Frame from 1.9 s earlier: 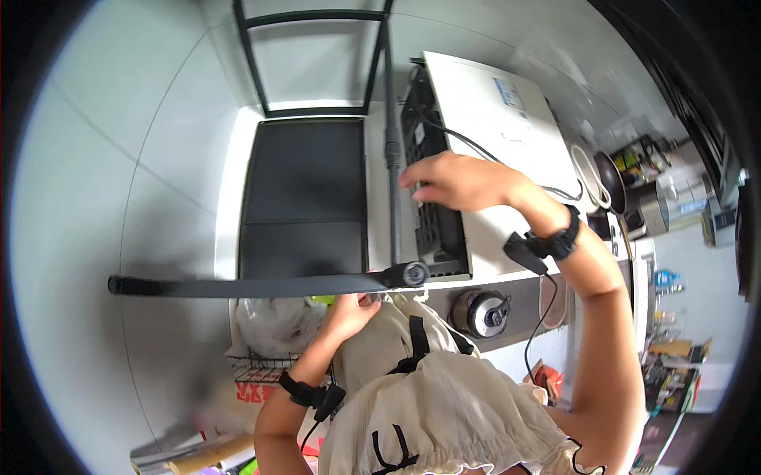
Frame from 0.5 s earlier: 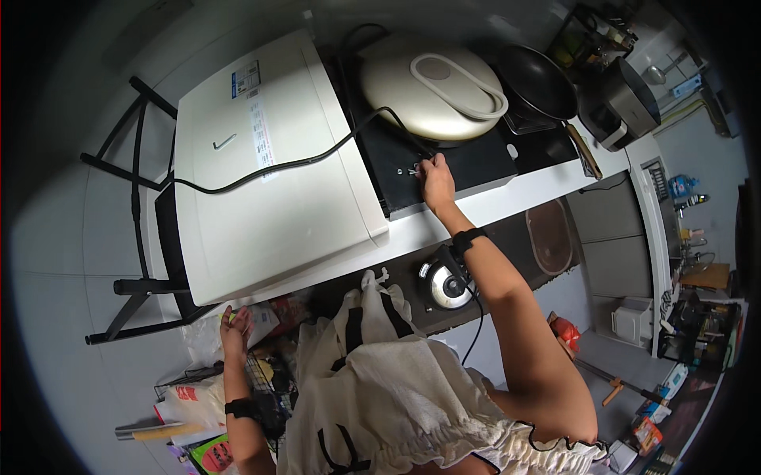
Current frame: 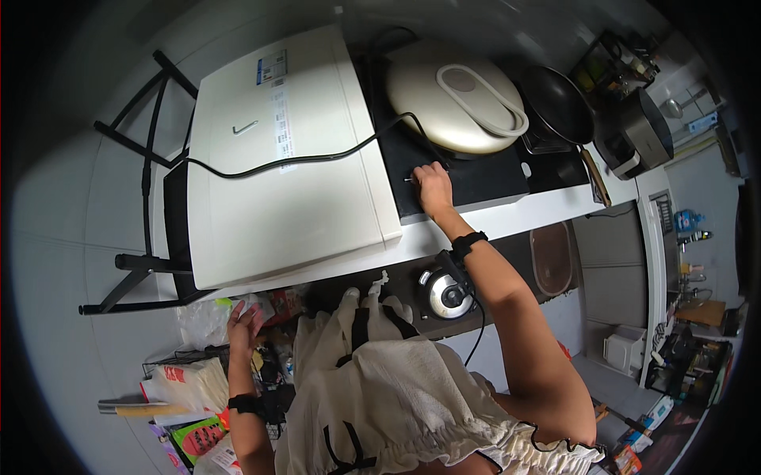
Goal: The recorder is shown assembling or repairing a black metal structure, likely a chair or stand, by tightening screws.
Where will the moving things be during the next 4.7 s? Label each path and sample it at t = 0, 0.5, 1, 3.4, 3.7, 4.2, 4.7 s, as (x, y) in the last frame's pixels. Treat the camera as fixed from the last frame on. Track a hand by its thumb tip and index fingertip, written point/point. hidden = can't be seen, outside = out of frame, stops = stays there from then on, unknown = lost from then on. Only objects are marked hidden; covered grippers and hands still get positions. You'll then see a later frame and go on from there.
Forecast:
black metal rack: (167, 220) (167, 220) (167, 220) (201, 241) stops
small silver screw: (409, 179) (436, 168) hidden hidden hidden hidden hidden
left hand: (249, 313)/(243, 303) (247, 317)/(246, 307) (205, 313)/(229, 310) (205, 319)/(206, 321) (200, 316)/(202, 318) stops
right hand: (417, 179)/(418, 178) (445, 171)/(447, 168) (236, 331)/(219, 332) (201, 299)/(199, 297) stops

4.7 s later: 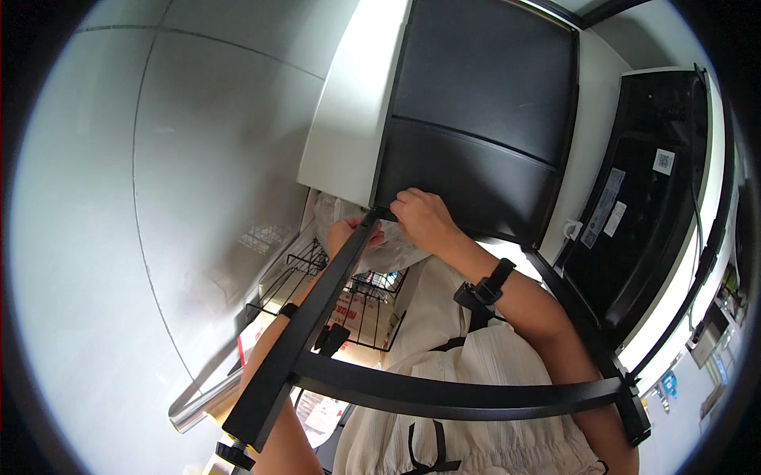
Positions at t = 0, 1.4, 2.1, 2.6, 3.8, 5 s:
left hand: (377, 223)/(375, 226) (317, 195)/(339, 190) (358, 215)/(362, 221) (360, 220)/(367, 219) (352, 215)/(367, 219) (344, 213)/(363, 212)
right hand: (405, 216)/(401, 213) (340, 195)/(337, 182) (387, 201)/(382, 198) stops

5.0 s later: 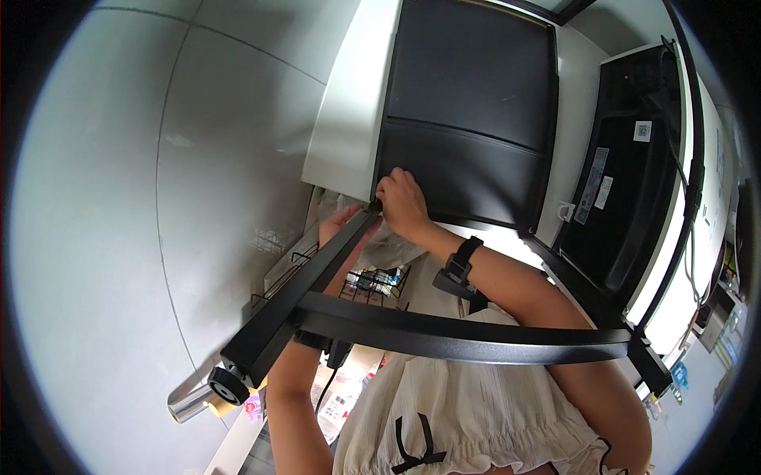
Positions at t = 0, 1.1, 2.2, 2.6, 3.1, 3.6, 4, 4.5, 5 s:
left hand: (345, 209)/(364, 207) (351, 209)/(364, 206) (351, 213)/(366, 212) (358, 214)/(368, 210) (369, 214)/(371, 214) (380, 212)/(372, 218) stops

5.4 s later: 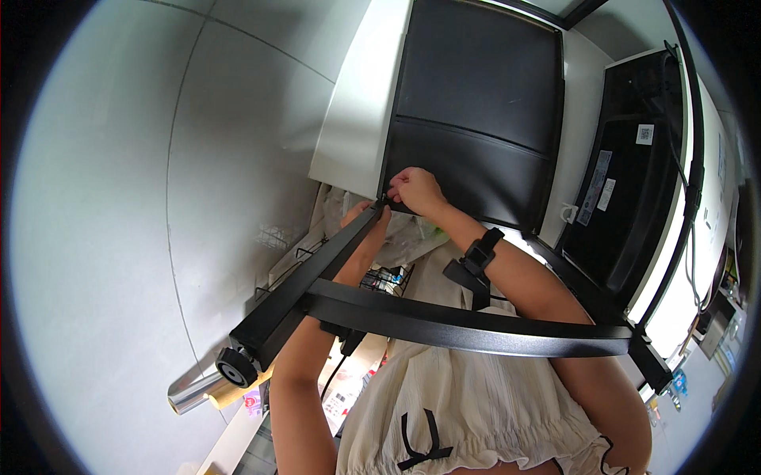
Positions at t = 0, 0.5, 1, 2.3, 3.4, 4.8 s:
right hand: (400, 179)/(398, 182) (401, 174)/(395, 181) (401, 173)/(396, 179) (406, 188)/(404, 189) (397, 187)/(391, 191) (383, 198)/(388, 191)

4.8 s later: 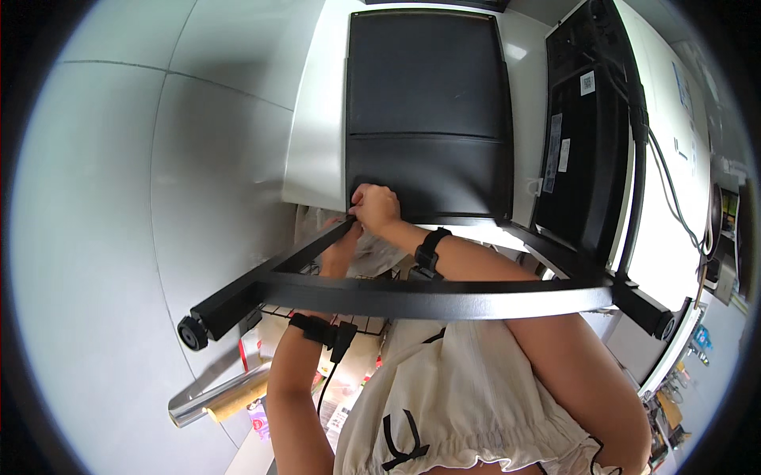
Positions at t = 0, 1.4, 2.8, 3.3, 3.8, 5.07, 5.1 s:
black metal rack: (424, 135) (448, 124) (445, 138) (437, 124) (426, 119) (420, 135) (421, 135)
silver hex key: (680, 151) (680, 151) hidden (497, 263) (486, 233) stops
left hand: (359, 221)/(352, 220) (491, 224)/(491, 208) (467, 210)/(471, 197) (497, 203)/(493, 191) (486, 201)/(483, 193) (488, 209)/(488, 202) (489, 209)/(489, 202)
right hand: (355, 209)/(359, 201) (574, 354)/(571, 342) (712, 266)/(713, 251) (495, 268)/(492, 261) (490, 231)/(490, 231) (497, 235)/(497, 233) (497, 235)/(497, 234)

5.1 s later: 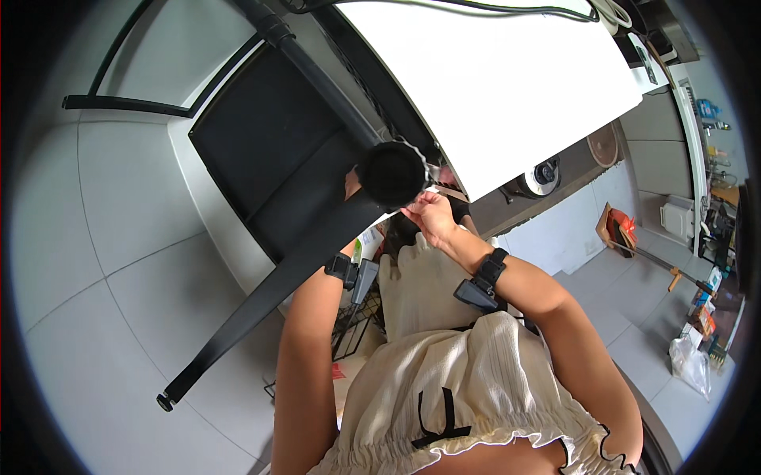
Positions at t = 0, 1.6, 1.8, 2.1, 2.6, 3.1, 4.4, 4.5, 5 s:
black metal rack: (291, 176) (308, 186) (303, 191) (307, 186) (308, 189) (320, 187) (312, 190) stops
silver hex key: (402, 208) hidden hidden hidden (407, 216) (409, 220) (416, 223) (420, 219) (418, 215)
left hand: (393, 180)/(392, 173) (407, 205)/(404, 202) (399, 203)/(397, 200) (404, 206)/(407, 193) (405, 221)/(400, 207) (409, 219)/(406, 212) (405, 215)/(407, 204) stops
right hand: (411, 196)/(410, 195) (414, 229)/(406, 231) (415, 227)/(411, 228) (432, 216)/(425, 223) (410, 212)/(409, 217) (412, 218)/(408, 230) (409, 232)/(413, 235) (414, 231)/(423, 225) (420, 212)/(417, 215)

